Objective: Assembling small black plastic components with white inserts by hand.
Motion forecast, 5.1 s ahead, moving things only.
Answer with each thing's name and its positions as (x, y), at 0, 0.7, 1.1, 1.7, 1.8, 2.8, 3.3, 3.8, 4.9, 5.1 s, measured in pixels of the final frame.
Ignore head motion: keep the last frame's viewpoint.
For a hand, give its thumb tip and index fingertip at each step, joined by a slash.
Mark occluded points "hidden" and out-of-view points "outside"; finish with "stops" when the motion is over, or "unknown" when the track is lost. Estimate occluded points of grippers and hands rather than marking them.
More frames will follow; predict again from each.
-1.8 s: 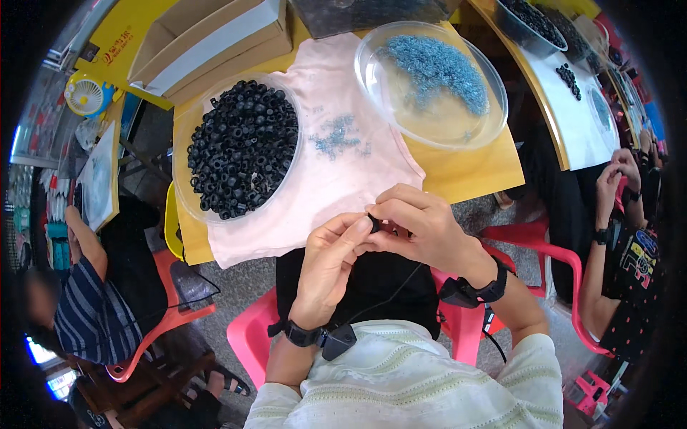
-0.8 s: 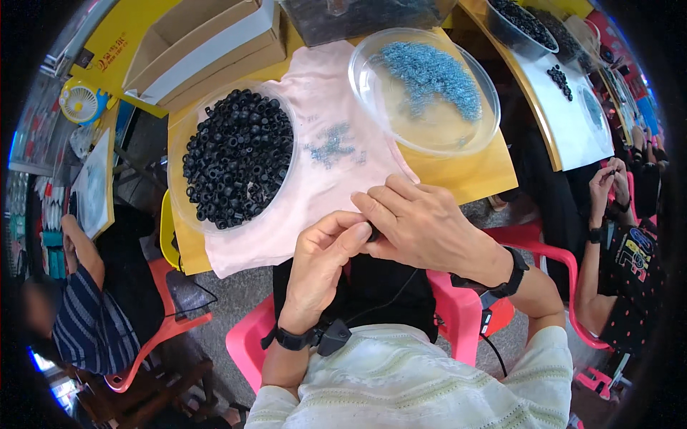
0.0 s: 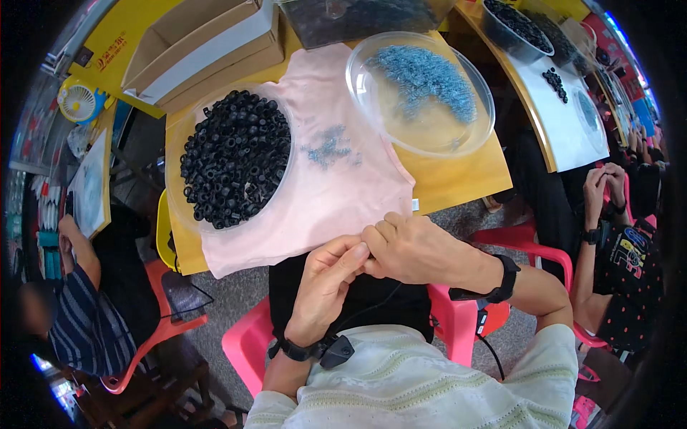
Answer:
black plastic cord lock: (382, 81) outside hidden hidden hidden hidden hidden hidden hidden hidden
round black cord lock shell: hidden hidden hidden hidden (251, 181) (325, 229) (319, 230) (330, 240) (355, 306) (339, 325)
small metal spring: hidden hidden hidden hidden hidden (359, 195) (348, 227) (363, 229) hidden hidden
left hand: (357, 246)/(373, 244) (237, 198)/(244, 187) (254, 185)/(253, 165) (255, 188)/(247, 172) (255, 191)/(247, 175) (319, 234)/(326, 214) (311, 239)/(316, 214) (327, 249)/(322, 223) (355, 318)/(357, 294) (338, 334)/(346, 316)
right hand: (366, 262)/(385, 243) outside (376, 21)/(377, 5) (380, 170)/(373, 163) (378, 169)/(374, 163) (370, 201)/(366, 191) (356, 234)/(358, 221) (371, 237)/(373, 222) (369, 327)/(355, 323) (358, 343)/(331, 345)

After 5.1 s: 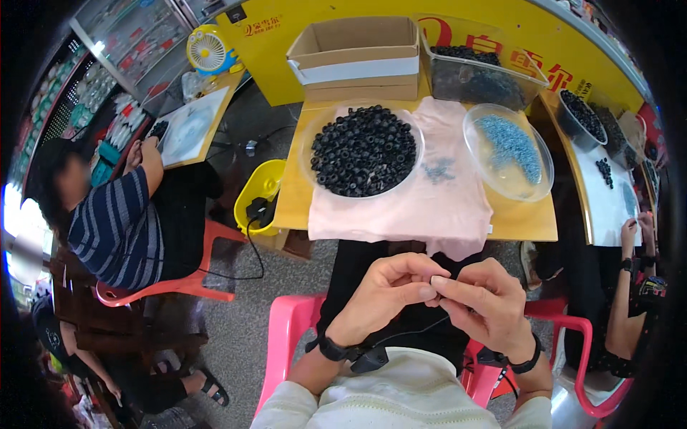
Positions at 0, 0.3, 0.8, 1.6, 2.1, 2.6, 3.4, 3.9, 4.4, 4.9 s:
round black cord lock shell: (435, 280) (414, 294) (418, 291) (414, 259) (429, 255) (436, 241) (440, 234) (439, 230) (442, 229) (448, 232)
small metal spring: hidden (416, 292) (418, 291) (415, 259) (429, 255) (436, 240) hidden hidden hidden hidden
small black cord lock plunger: hidden hidden hidden (426, 185) (449, 206) (451, 208) (451, 219) (446, 219) (444, 221) (451, 223)
left hand: (432, 288)/(442, 275) (406, 296)/(418, 286) (407, 300)/(418, 284) (410, 270)/(417, 250) (424, 263)/(430, 245) (433, 248)/(435, 235) (437, 240)/(437, 226) (435, 235)/(436, 223) (434, 230)/(439, 227) (437, 229)/(452, 236)
right hand: (442, 303)/(437, 281) (437, 294)/(433, 252) (369, 196)/(370, 188) (433, 193)/(431, 181) (462, 215)/(463, 203) (456, 214)/(455, 206) (458, 225)/(454, 211) (452, 227)/(450, 213) (448, 239)/(448, 212) (451, 239)/(456, 217)

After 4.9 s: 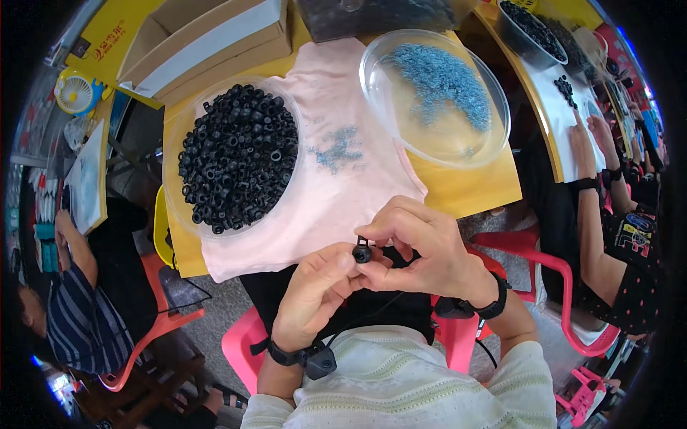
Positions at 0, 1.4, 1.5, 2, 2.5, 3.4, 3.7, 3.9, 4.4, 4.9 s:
round black cord lock shell: (362, 254) (350, 245) (351, 235) (360, 220) hidden hidden (338, 207) (335, 217) (349, 148) hidden
small black cord lock plunger: (363, 241) hidden hidden (366, 219) hidden hidden (345, 214) (341, 224) hidden hidden
left hand: (344, 254)/(370, 253) (337, 245)/(348, 234) (340, 241)/(345, 228) (354, 231)/(353, 211) (351, 230)/(351, 216) (359, 232)/(361, 216) (332, 218)/(338, 209) (315, 223)/(333, 221) (307, 221)/(314, 215) (276, 169)/(274, 151)
right hand: (367, 262)/(367, 235) (369, 258)/(371, 234) (372, 251)/(372, 230) (378, 224)/(377, 213) (330, 189)/(348, 194) (341, 191)/(356, 198) (370, 190)/(375, 194) (356, 236)/(360, 213) (369, 156)/(358, 133) (378, 16)/(374, 0)

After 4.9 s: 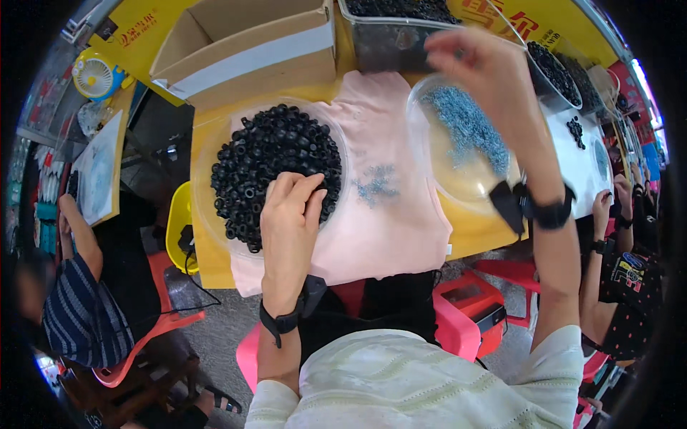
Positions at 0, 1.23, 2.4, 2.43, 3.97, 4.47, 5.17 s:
round black cord lock shell: hidden (380, 287) (356, 273) (355, 274) (375, 292) (373, 290) (391, 269)
small metal spring: hidden (426, 270) (359, 273) (357, 273) (377, 292) (375, 289) (394, 267)
small black cord lock plunger: hidden hidden hidden hidden (396, 231) (396, 233) (416, 250)
left hand: (319, 194)/(319, 176) (376, 298)/(371, 273) (352, 278)/(354, 257) (348, 278)/(350, 258) (369, 300)/(368, 282) (367, 296)/(366, 281) (382, 273)/(386, 259)
right hand: (440, 67)/(438, 49) (432, 274)/(425, 260) (377, 282)/(367, 259) (373, 277)/(362, 254) (411, 238)/(412, 231) (410, 241)/(410, 229) (423, 253)/(418, 240)

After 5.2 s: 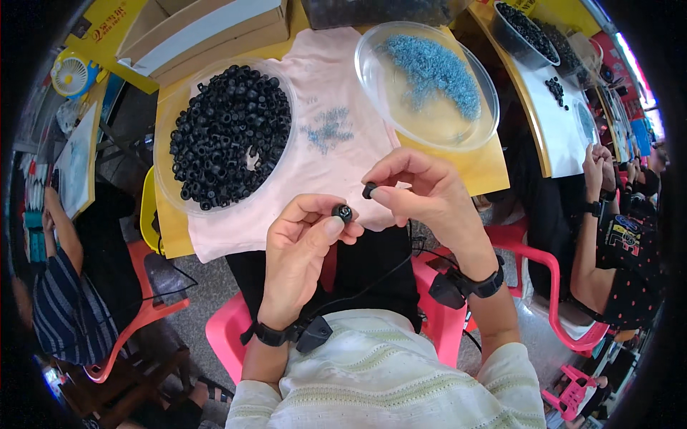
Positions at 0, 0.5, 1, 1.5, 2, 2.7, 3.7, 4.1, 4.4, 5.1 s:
round black cord lock shell: (342, 213) (356, 207) (355, 210) (355, 218) (372, 227) (368, 210) (356, 211) (374, 213) (373, 215) (345, 200)
small black cord lock plunger: (369, 190) (367, 194) (362, 199) (357, 207) (373, 214) (369, 201) (376, 205) (379, 207) (377, 207) (353, 198)
left hand: (332, 218)/(337, 204) (349, 217)/(349, 197) (350, 221)/(347, 201) (343, 227)/(349, 207) (352, 225)/(367, 219) (351, 212)/(358, 208) (342, 219)/(342, 212) (361, 220)/(364, 212) (358, 222)/(361, 216) (340, 213)/(338, 189)
right hand: (376, 192)/(370, 179) (379, 195)/(373, 182) (372, 205)/(367, 194) (371, 232)/(369, 202) (382, 237)/(390, 213) (374, 223)/(381, 197) (376, 220)/(383, 210) (384, 226)/(390, 205) (378, 226)/(384, 207) (363, 211)/(368, 203)

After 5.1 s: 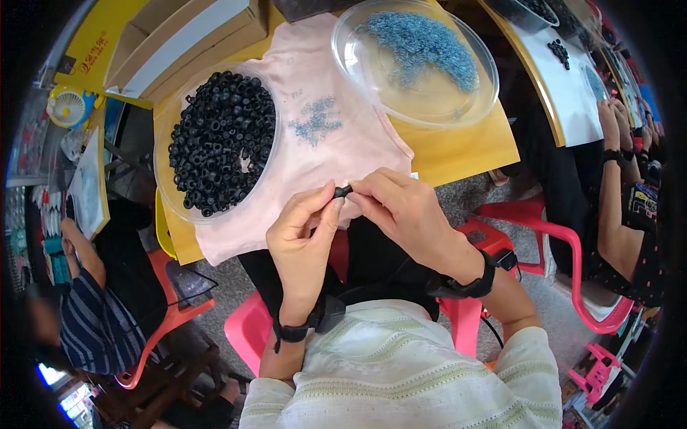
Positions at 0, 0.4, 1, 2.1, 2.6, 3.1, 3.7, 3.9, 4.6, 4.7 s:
round black cord lock shell: (339, 192) (346, 189) hidden (356, 187) (318, 197) (348, 208) outside hidden hidden hidden
left hand: (336, 205)/(331, 181) (343, 199)/(342, 180) (348, 198)/(345, 183) (352, 199)/(348, 179) (310, 210)/(334, 187) (340, 218)/(352, 213) (213, 206)/(208, 193) (192, 209)/(183, 199) stops
right hand: (359, 201)/(364, 192) (363, 199)/(370, 191) (320, 158)/(343, 162) (336, 156)/(346, 159) (342, 213)/(339, 187) (361, 222)/(347, 200) (357, 16)/outside outside (348, 138)/(348, 125) (347, 136)/(348, 125)

